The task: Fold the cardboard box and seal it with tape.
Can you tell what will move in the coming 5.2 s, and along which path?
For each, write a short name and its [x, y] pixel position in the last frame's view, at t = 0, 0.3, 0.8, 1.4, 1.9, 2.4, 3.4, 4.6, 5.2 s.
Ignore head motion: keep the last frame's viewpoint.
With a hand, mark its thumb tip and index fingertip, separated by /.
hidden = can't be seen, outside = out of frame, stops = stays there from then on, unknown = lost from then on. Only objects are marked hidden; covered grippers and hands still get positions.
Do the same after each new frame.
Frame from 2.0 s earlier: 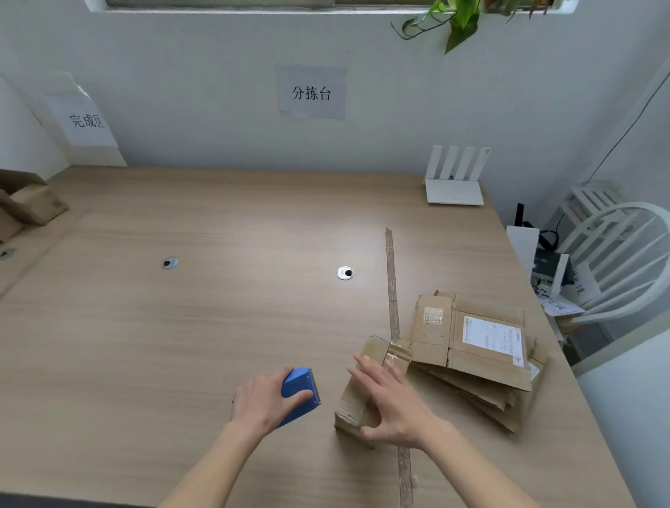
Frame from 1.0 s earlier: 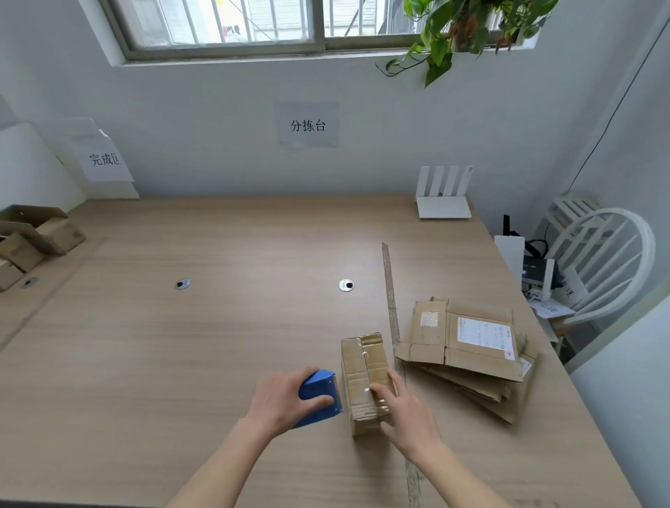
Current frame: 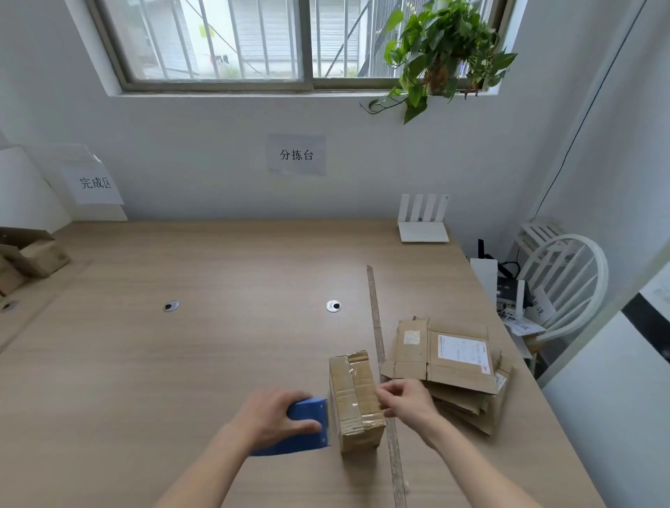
blue tape dispenser: [298, 429] [302, 442] [310, 445] [303, 445] [297, 447] [291, 446] [288, 410] [307, 416] [285, 442]
left hand: [322, 419]/[314, 399] [325, 424]/[308, 423] [331, 431]/[310, 431] [324, 432]/[308, 424] [315, 435]/[292, 436] [311, 434]/[290, 434] [303, 400]/[293, 379] [324, 410]/[315, 383] [304, 428]/[288, 423]
right hand: [374, 396]/[374, 399] [389, 411]/[394, 424] [381, 418]/[387, 427] [335, 421]/[371, 380] [331, 423]/[367, 378] [336, 435]/[365, 375] [378, 407]/[356, 378] [331, 399]/[328, 385] [390, 406]/[389, 408]

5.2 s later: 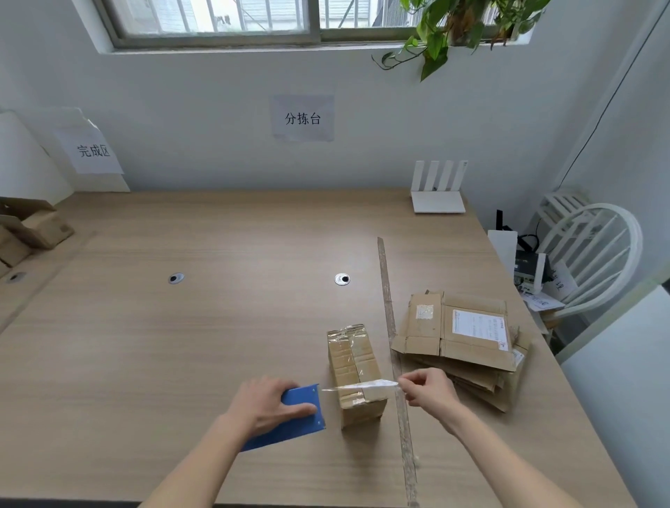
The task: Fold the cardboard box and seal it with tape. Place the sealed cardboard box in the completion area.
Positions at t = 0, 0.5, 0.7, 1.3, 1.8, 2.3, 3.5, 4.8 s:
blue tape dispenser: [292, 418] [296, 424] [300, 425] [312, 419] [305, 408] [295, 411] hidden hidden
cardboard box with black print: [356, 375] [356, 375] [356, 375] [353, 368] [349, 367] [347, 368] [317, 207] outside
left hand: [311, 404]/[295, 399] [319, 407]/[296, 410] [322, 409]/[302, 408] [334, 404]/[304, 408] [319, 400]/[306, 387] [311, 412]/[305, 384] [310, 236]/[301, 228] outside
right hand: [402, 383]/[401, 384] [402, 383]/[401, 384] [396, 390]/[396, 392] [331, 394]/[378, 360] [338, 400]/[376, 357] [334, 403]/[375, 354] [338, 231]/[348, 222] outside

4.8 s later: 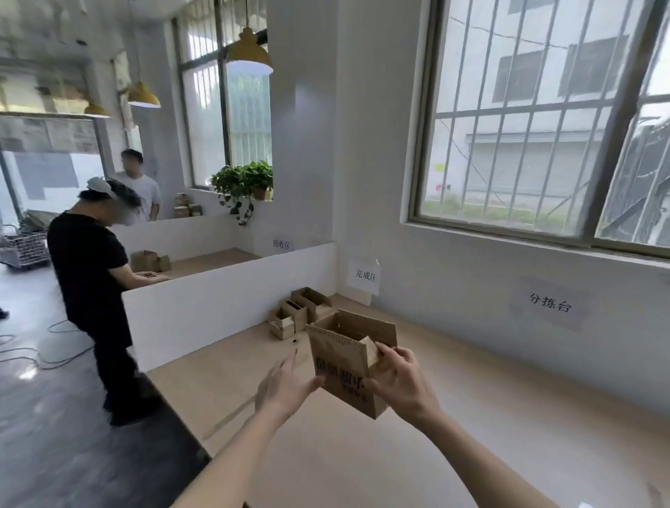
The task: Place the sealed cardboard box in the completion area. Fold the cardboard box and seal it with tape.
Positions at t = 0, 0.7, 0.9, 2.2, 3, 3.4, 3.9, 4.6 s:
cardboard box with black print: [352, 360] [251, 289] [239, 288] [254, 306] [246, 294] hidden hidden hidden
left hand: [329, 369]/[293, 346] [235, 307]/[223, 295] [227, 307]/[217, 297] [249, 323]/[254, 312] [299, 298]/[305, 286] [392, 330]/[405, 308] outside outside
right hand: [364, 380]/[376, 342] [260, 308]/[271, 288] [250, 307]/[261, 290] [265, 335]/[273, 321] [313, 301]/[326, 291] [410, 342]/[440, 326] outside outside

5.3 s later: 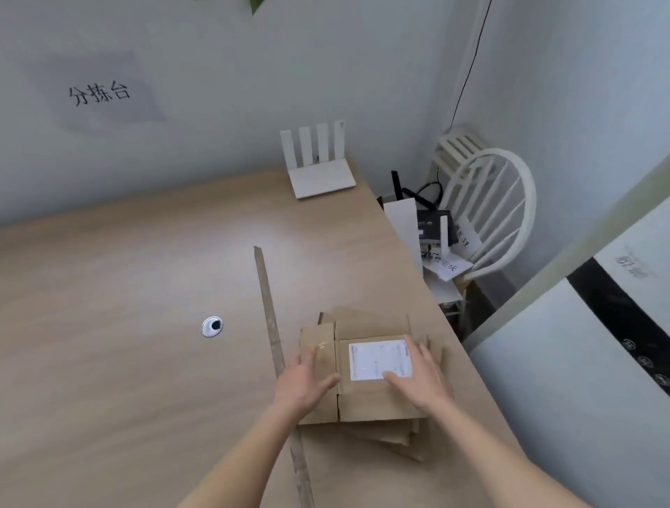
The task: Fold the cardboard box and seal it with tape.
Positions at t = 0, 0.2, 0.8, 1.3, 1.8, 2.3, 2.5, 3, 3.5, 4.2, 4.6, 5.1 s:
cardboard box with white label: [361, 372] [365, 371] [357, 396] [312, 484] [327, 468] [314, 477] [300, 495] outside outside outside outside outside
left hand: [340, 373]/[314, 343] [353, 373]/[321, 343] [343, 414]/[308, 347] [269, 496]/[243, 452] [301, 464]/[263, 417] [295, 483]/[262, 415] outside/[258, 442] outside outside outside outside outside
right hand: [383, 372]/[404, 333] [386, 370]/[405, 331] [380, 389]/[408, 331] [354, 491]/[376, 436] [353, 465]/[392, 415] [331, 452]/[364, 389] [322, 466]/[344, 415] outside outside/[337, 463] outside/[321, 491] outside/[298, 496] outside/[294, 501]

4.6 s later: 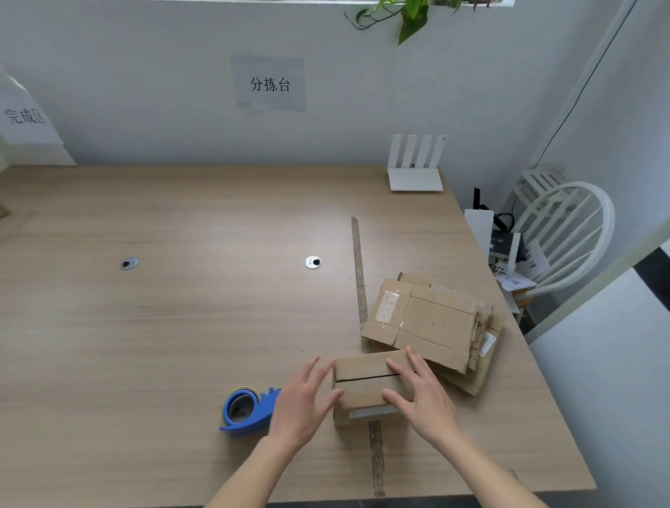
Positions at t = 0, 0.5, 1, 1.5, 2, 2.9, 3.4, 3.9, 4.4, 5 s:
blue tape dispenser: [250, 411] [259, 409] [335, 368] [368, 370] [368, 367] [357, 357] [356, 370] [357, 371] [359, 370] [373, 367]
cardboard box with white label: [371, 385] [368, 385] [373, 393] [387, 390] stops
left hand: [344, 390]/[332, 357] [272, 418]/[259, 381] [350, 361]/[345, 343] [391, 356]/[381, 350] [389, 356]/[380, 347] [365, 377]/[366, 339] [361, 397]/[368, 358] [362, 392]/[369, 353] [363, 382]/[363, 340] [380, 369]/[378, 335]
right hand: [382, 389]/[388, 356] [380, 390]/[385, 357] [378, 393]/[382, 362] [392, 357]/[377, 360] [390, 356]/[375, 361] [386, 358]/[379, 352] [384, 368]/[374, 362] [384, 365]/[379, 369] [399, 368]/[392, 370] [397, 361]/[405, 366]

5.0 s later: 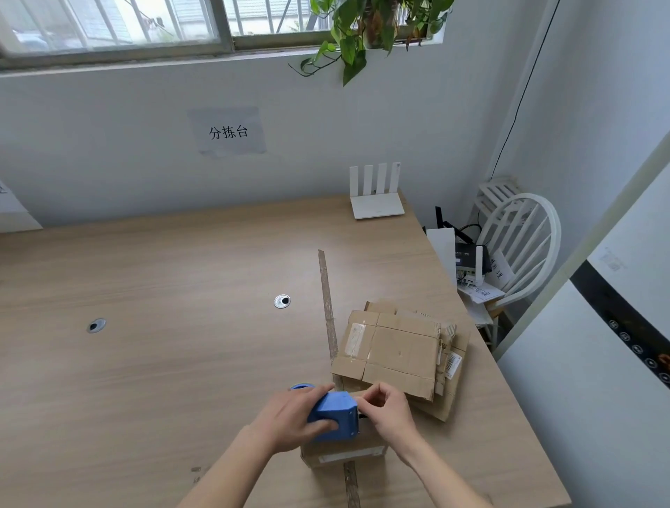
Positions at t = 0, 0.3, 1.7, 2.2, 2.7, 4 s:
left hand: [335, 416]/[334, 379] [338, 410]/[334, 371] [343, 409]/[342, 369] [335, 403]/[336, 380] [356, 405]/[345, 391] [355, 405]/[348, 389]
right hand: [355, 403]/[363, 407] [363, 400]/[376, 390] [396, 412]/[396, 413] [386, 403]/[384, 410] [398, 410]/[396, 411] [377, 416]/[389, 415]

